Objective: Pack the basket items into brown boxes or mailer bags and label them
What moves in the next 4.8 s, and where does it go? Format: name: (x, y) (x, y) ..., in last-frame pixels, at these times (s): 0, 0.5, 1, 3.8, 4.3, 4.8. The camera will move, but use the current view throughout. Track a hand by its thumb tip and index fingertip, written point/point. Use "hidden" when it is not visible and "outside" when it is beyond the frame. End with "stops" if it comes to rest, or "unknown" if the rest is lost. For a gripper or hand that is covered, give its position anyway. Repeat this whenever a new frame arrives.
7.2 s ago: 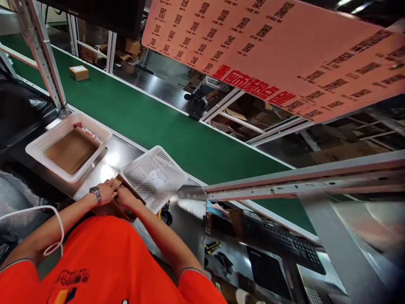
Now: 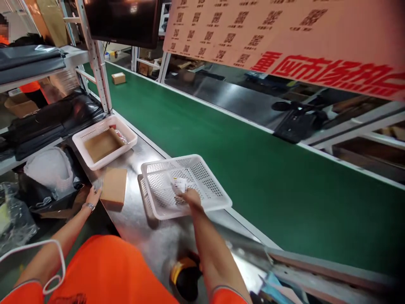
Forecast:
white shipping label: (180, 186) (149, 202) (118, 192) outside outside hidden
right hand: (178, 195)/(182, 194) (149, 199)/(146, 202) unknown

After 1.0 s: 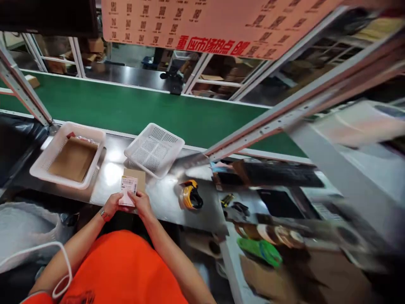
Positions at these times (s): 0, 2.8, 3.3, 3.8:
white shipping label: (128, 190) outside outside hidden
left hand: (129, 194)/(131, 196) outside (191, 302)/(201, 299) (136, 207)/(143, 224)

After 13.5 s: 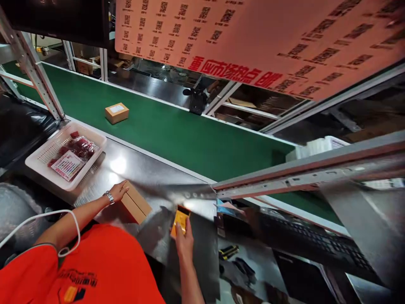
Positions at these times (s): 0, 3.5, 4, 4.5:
yellow tape dispenser: (181, 222) (169, 209) stops
long brown cardboard box: (134, 203) hidden (123, 198) (117, 190)
pink printed packet: (67, 165) (67, 165) (69, 165) (68, 152)

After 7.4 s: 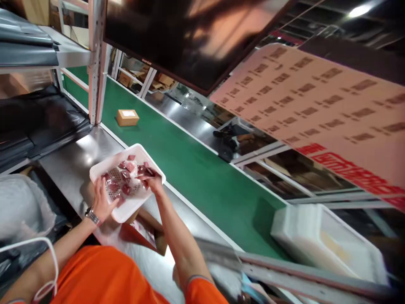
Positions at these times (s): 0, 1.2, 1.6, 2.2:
bunch of small red snack packets: (114, 185) (109, 175) (122, 181) (139, 190)
left hand: (116, 198)/(107, 179) (113, 185)/(113, 184) unknown

